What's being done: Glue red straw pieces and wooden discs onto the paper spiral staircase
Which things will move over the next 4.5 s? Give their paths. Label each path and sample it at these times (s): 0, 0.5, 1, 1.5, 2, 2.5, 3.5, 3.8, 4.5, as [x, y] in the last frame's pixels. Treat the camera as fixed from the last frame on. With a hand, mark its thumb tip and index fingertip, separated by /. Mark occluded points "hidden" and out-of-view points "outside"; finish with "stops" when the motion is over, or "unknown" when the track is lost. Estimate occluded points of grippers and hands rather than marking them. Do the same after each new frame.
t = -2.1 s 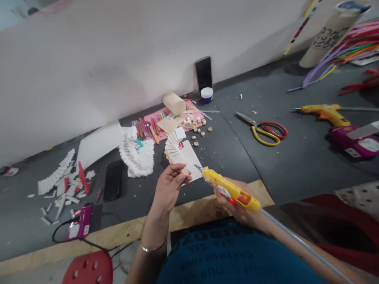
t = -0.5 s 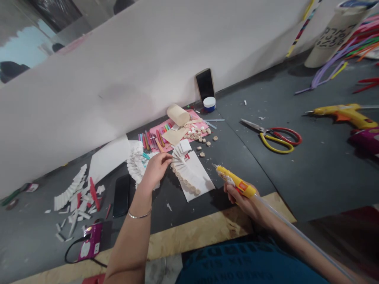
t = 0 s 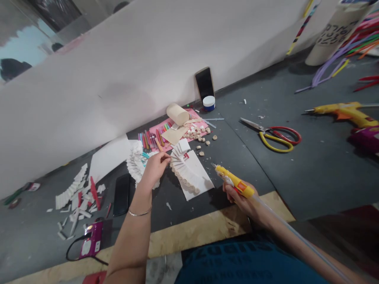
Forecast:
yellow hot glue gun with red label: [235, 181] [234, 181] [233, 182] [241, 177] [266, 172] [266, 173] [266, 171] [260, 182] [240, 205]
small wooden disc: [201, 154] [201, 154] [201, 154] [201, 154] [201, 154] [201, 154] [218, 159] [210, 171] [194, 184]
left hand: [170, 159]/[172, 160] [169, 162]/[174, 158] [169, 162]/[174, 155] [190, 161]/[194, 163] [162, 173]/[169, 159] [164, 173]/[170, 160] [217, 158]/[219, 156] [209, 170]/[211, 167] [201, 186]/[194, 180]
right hand: [223, 187]/[226, 190] [222, 189]/[226, 190] [223, 186]/[226, 190] [232, 180]/[231, 189] [256, 173]/[251, 183] [256, 173]/[250, 183] [256, 172]/[251, 181] [246, 187]/[247, 195] [226, 212]/[233, 220]

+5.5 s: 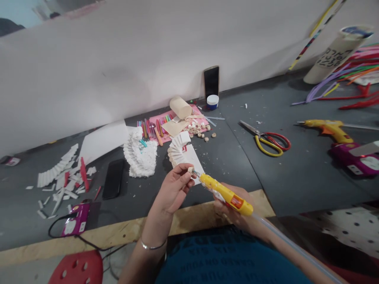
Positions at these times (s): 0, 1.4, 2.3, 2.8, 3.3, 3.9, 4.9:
yellow hot glue gun with red label: [226, 194] [224, 197] [229, 176] stops
small wooden disc: [191, 170] [190, 170] [168, 146] stops
left hand: [193, 173]/[192, 167] [191, 173]/[190, 167] [169, 146]/[168, 144] stops
right hand: [211, 201]/[222, 205] [211, 202]/[219, 208] [217, 179]/[220, 185] stops

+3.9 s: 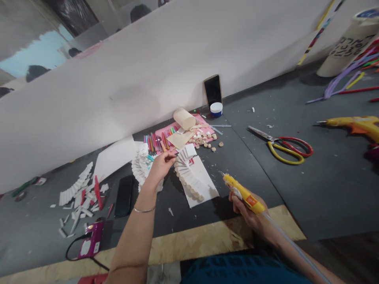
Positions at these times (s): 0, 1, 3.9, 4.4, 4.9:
yellow hot glue gun with red label: [243, 193] [243, 192] hidden [252, 185] [274, 183]
paper spiral staircase on white card: [192, 176] [192, 176] [197, 186] [203, 185] [203, 185]
left hand: [176, 159]/[177, 158] [175, 159]/[176, 158] [173, 180]/[175, 176] [184, 166]/[186, 174] [230, 146]/[225, 144]

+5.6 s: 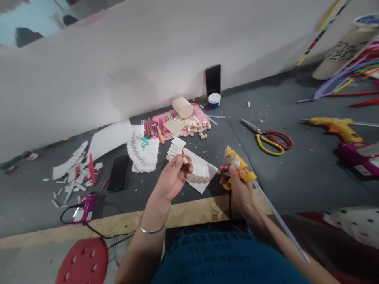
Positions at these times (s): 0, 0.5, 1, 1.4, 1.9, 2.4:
yellow hot glue gun with red label: [239, 166] [225, 138] [212, 112] [206, 101] [220, 186] [217, 191]
small wooden disc: [185, 160] [196, 146] [136, 177] [177, 174] [187, 164] [189, 166]
left hand: [185, 155]/[190, 159] [195, 141]/[202, 146] [135, 175]/[138, 173] [181, 174]/[180, 170] [186, 164]/[189, 164] [188, 166]/[191, 166]

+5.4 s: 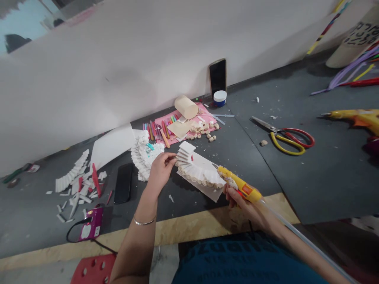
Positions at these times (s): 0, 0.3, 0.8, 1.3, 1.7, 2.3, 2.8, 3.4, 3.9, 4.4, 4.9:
yellow hot glue gun with red label: [239, 184] [239, 184] [240, 185] [241, 186] [240, 187] [241, 187] [247, 178] [253, 166] [252, 164] [256, 161] [260, 161]
left hand: [175, 159]/[178, 156] [176, 159]/[177, 157] [175, 159]/[179, 156] [176, 158]/[179, 155] [175, 159]/[177, 153] [175, 157]/[176, 153] [168, 150]/[174, 152] [173, 162]/[179, 162] [173, 168]/[179, 166] [166, 173]/[168, 173] [172, 149]/[174, 144]
right hand: [227, 186]/[226, 193] [227, 188]/[226, 191] [227, 188]/[227, 192] [228, 190]/[229, 194] [228, 190]/[228, 194] [228, 191]/[228, 194] [236, 179]/[229, 180] [243, 164]/[239, 168] [243, 161]/[238, 167] [248, 159]/[243, 164] [253, 160]/[246, 167]

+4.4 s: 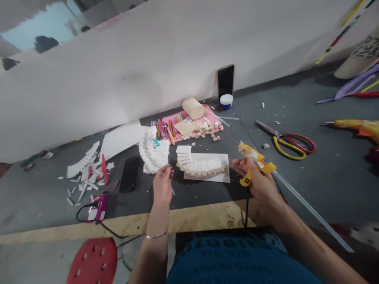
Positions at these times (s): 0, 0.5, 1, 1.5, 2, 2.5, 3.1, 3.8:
yellow hot glue gun with red label: [256, 159] [259, 160] [260, 160] [259, 160] [261, 161] [260, 173] [240, 202] [241, 205]
small wooden disc: hidden hidden hidden [225, 121] [220, 144] [212, 177] [204, 171] [198, 172]
left hand: [170, 166]/[172, 166] [178, 141]/[180, 137] [230, 132]/[226, 128] [219, 121]/[220, 125] [253, 155]/[257, 157] [215, 176]/[215, 177] [206, 173]/[207, 168] [199, 173]/[200, 170]
right hand: [248, 157]/[244, 163] [253, 158]/[246, 165] [253, 158]/[243, 165] [253, 158]/[241, 165] [253, 159]/[243, 166] [248, 174]/[242, 181] [224, 206]/[235, 209] [223, 207]/[232, 210]

